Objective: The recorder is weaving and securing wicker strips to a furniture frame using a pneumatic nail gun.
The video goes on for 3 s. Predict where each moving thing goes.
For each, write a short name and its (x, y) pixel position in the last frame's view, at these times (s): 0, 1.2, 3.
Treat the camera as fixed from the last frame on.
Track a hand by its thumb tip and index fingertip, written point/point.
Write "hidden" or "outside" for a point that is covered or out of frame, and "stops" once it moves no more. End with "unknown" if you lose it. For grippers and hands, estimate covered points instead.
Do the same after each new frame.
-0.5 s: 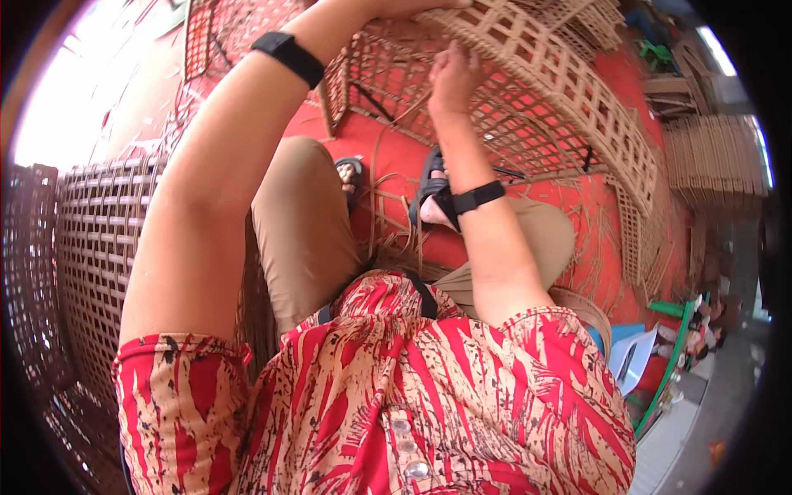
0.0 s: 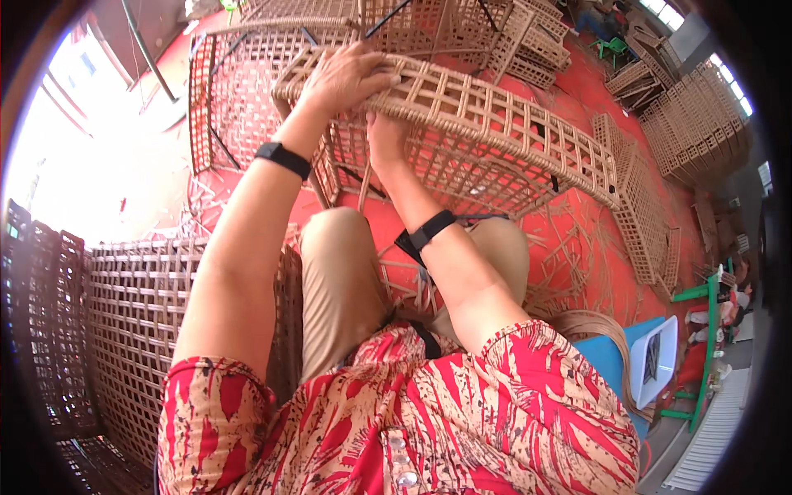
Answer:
long tan wicker strip: (365, 183) (424, 141) (611, 161)
left hand: (392, 83)/(384, 62) (352, 61)/(356, 48) (600, 127)/(583, 80)
right hand: (371, 108)/(367, 110) (499, 141)/(493, 146) unknown

